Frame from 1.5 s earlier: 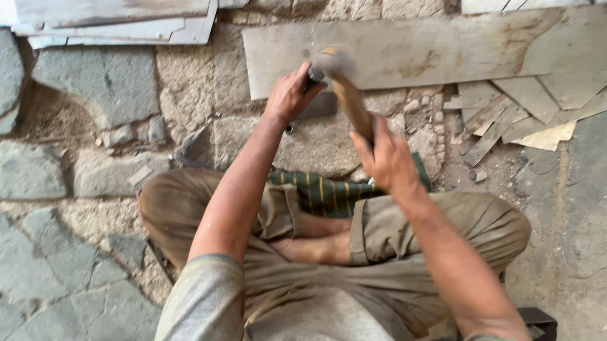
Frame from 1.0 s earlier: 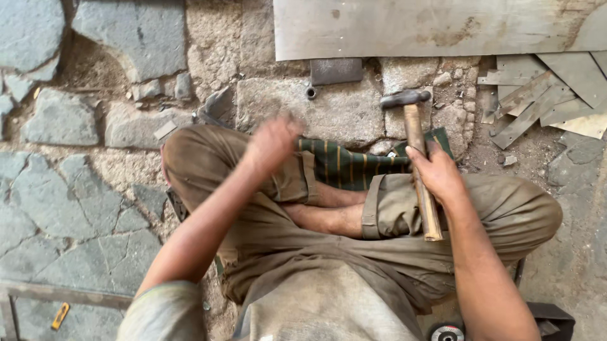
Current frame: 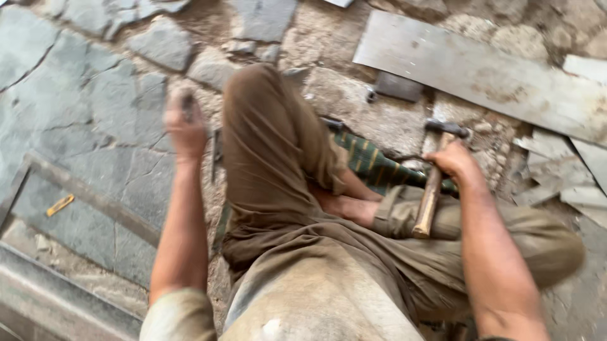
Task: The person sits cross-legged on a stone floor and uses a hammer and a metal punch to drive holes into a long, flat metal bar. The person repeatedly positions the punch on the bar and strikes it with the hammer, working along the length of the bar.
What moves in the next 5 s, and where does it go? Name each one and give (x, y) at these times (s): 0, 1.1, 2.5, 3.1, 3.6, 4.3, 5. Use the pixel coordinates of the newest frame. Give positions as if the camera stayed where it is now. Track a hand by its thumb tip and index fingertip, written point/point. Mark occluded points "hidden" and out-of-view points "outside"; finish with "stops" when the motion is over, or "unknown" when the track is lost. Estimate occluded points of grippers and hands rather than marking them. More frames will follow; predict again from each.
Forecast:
ball-peen hammer with wooden handle: (434, 173) outside hidden (403, 204) (395, 195) (404, 195) (426, 133)
long flat metal strip: (517, 83) (517, 83) (517, 83) (573, 22) (556, 32) (560, 19) (560, 19)
slim pointed metal punch: hidden hidden (227, 45) (347, 38) (341, 63) (326, 56) (362, 60)
left hand: (200, 102)/(199, 91) (339, 116)/(335, 90) (246, 49)/(244, 49) (352, 56)/(347, 59) (349, 77)/(345, 77) (336, 57)/(338, 57) (371, 65)/(367, 62)
right hand: (429, 152)/(447, 150) outside outside (390, 174)/(407, 162) (382, 168)/(404, 153) (390, 174)/(393, 178) (412, 155)/(409, 158)

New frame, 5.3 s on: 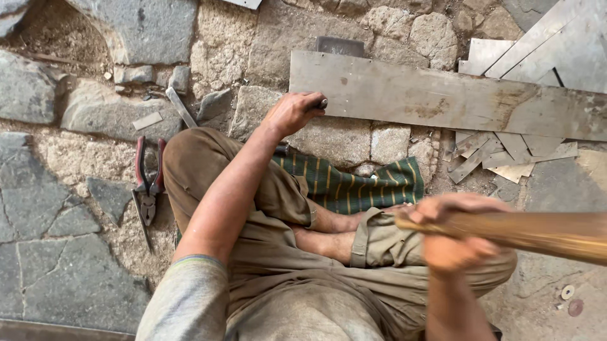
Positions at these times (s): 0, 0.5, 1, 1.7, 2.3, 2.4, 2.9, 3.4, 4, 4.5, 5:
ball-peen hammer with wooden handle: (536, 232) (379, 159) (496, 183) (361, 191) (360, 190) (360, 191) (361, 188) (369, 190) (507, 155) (382, 147) (506, 151)
long flat metal strip: (493, 104) (493, 104) (479, 94) (472, 91) (475, 101) (477, 102) (473, 98) (469, 93) (469, 93) (469, 93) (458, 85)
slim pointed metal punch: (320, 103) (267, 83) (290, 82) (220, 73) (212, 84) (213, 84) (217, 81) (287, 88) (306, 91) (288, 83) (277, 94)
left hand: (322, 110)/(320, 102) (280, 90)/(271, 89) (300, 94)/(287, 88) (235, 91)/(217, 90) (228, 94)/(211, 95) (229, 97)/(211, 97) (231, 96)/(216, 95) (293, 83)/(289, 82) (314, 100)/(310, 94) (296, 87)/(295, 81) (293, 91)/(279, 92)
right hand: (471, 234)/(460, 211) (381, 182)/(374, 186) (424, 190)/(412, 169) (368, 183)/(353, 199) (366, 181)/(351, 195) (366, 181)/(351, 196) (368, 180)/(352, 194) (366, 190)/(360, 195) (469, 207)/(454, 179) (385, 168)/(378, 164) (446, 198)/(431, 172)

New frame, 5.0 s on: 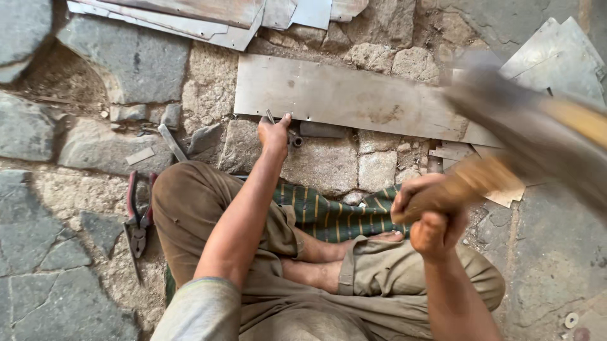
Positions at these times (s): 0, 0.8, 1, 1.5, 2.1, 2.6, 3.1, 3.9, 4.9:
ball-peen hammer with wooden handle: (484, 175) (352, 213) (350, 211) (352, 212) (458, 175) (363, 167) (452, 171) (356, 209) (360, 212)
long flat metal strip: (441, 112) (421, 123) (425, 126) (420, 119) (420, 119) (420, 119) (403, 108) (383, 117) (382, 121)
slim pointed metal punch: (273, 120) (207, 121) (207, 123) (262, 123) (296, 115) (276, 100) (266, 119) (203, 106) (227, 122)
left hand: (289, 117)/(276, 118) (227, 118)/(218, 119) (226, 119)/(217, 124) (263, 122)/(259, 120) (304, 120)/(300, 115) (288, 106)/(287, 100) (282, 113)/(273, 113) (221, 105)/(214, 109) (234, 115)/(237, 116)
right hand: (432, 220)/(417, 195) (360, 200)/(345, 218) (359, 203)/(345, 219) (361, 202)/(348, 219) (437, 223)/(419, 210) (375, 195)/(370, 191) (410, 215)/(396, 194) (362, 200)/(351, 218) (371, 206)/(357, 224)

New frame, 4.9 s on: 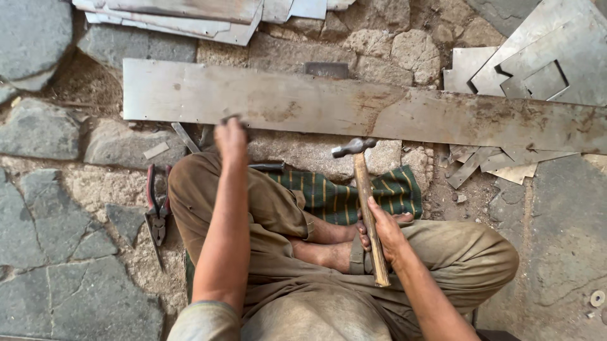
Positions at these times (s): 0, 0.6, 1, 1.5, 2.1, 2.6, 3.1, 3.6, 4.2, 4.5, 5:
ball-peen hammer with wooden handle: (368, 208) (392, 179) (381, 162) (380, 165) (366, 169) (357, 228) (357, 228) (357, 228) (366, 214) (507, 173) (390, 172)
long flat metal strip: (381, 111) (381, 111) (381, 111) (378, 114) (377, 100) (374, 123) (356, 116) (354, 115) (349, 112) stops
slim pointed metal punch: (234, 125) (286, 114) (310, 123) (263, 135) (271, 119) (257, 113) (234, 110) (229, 117) (303, 113) (321, 119) (288, 111)
left hand: (240, 119)/(243, 120) (292, 109)/(286, 106) (315, 125)/(313, 120) (277, 125)/(271, 128) (284, 113)/(272, 113) (274, 105)/(255, 88) (249, 105)/(246, 106) (234, 113)/(232, 111) (307, 104)/(303, 108) (331, 124)/(322, 119) (292, 105)/(294, 105)
right hand: (373, 198)/(360, 217) (392, 199)/(376, 205) (362, 180)/(365, 180) (377, 184)/(370, 188) (362, 178)/(364, 195) (425, 141)/(417, 144) (394, 153)/(393, 153) (390, 150)/(388, 153) (357, 209)/(356, 210) (483, 215)/(465, 191) (390, 190)/(387, 192)

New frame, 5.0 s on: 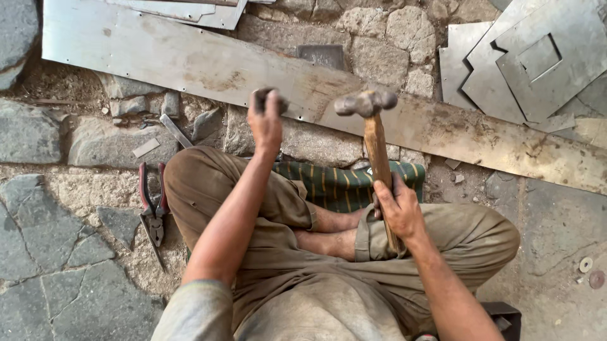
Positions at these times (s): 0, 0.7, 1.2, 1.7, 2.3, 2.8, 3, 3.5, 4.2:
ball-peen hammer with wooden handle: (378, 161) (360, 139) (371, 206) (366, 201) (366, 203) (407, 172) (550, 222) (384, 157) (354, 143)
long flat metal strip: (332, 99) (339, 86) (311, 90) (302, 93) (306, 89) (306, 89) (306, 89) (306, 89) (297, 77)
slim pointed metal punch: (268, 100) (265, 101) (220, 100) (209, 102) (257, 101) (292, 101) (309, 110) (262, 109) (273, 102)
left hand: (273, 94)/(275, 93) (281, 96)/(273, 95) (237, 95)/(229, 96) (225, 94)/(221, 96) (254, 93)/(258, 94) (302, 96)/(291, 93) (320, 113)/(311, 107) (271, 99)/(263, 98) (290, 96)/(278, 96)
right hand: (378, 183)/(376, 184) (340, 152)/(353, 143) (371, 194)/(363, 210) (369, 189)/(359, 205) (368, 190)/(359, 207) (408, 197)/(396, 196) (507, 235)/(496, 203) (382, 176)/(378, 177) (353, 156)/(364, 154)

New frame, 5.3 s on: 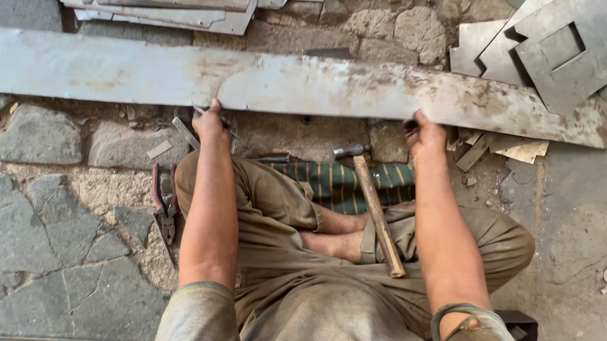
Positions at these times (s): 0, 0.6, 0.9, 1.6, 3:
ball-peen hammer with wooden handle: (375, 208) (375, 208) (375, 208) (368, 210) (382, 152)
long flat metal strip: (261, 82) (260, 88) (259, 87) (252, 91) (254, 70)
slim pointed metal punch: (211, 117) (217, 122) (215, 118) (285, 105) (271, 117)
left hand: (217, 99)/(212, 100) (226, 108)/(223, 113) (224, 108)/(222, 113) (286, 96)/(281, 96) (283, 99)/(277, 105)
right hand: (421, 112)/(419, 112) (412, 118)/(411, 119) (408, 120)/(408, 121) (360, 206)/(356, 208) (377, 175)/(371, 174)

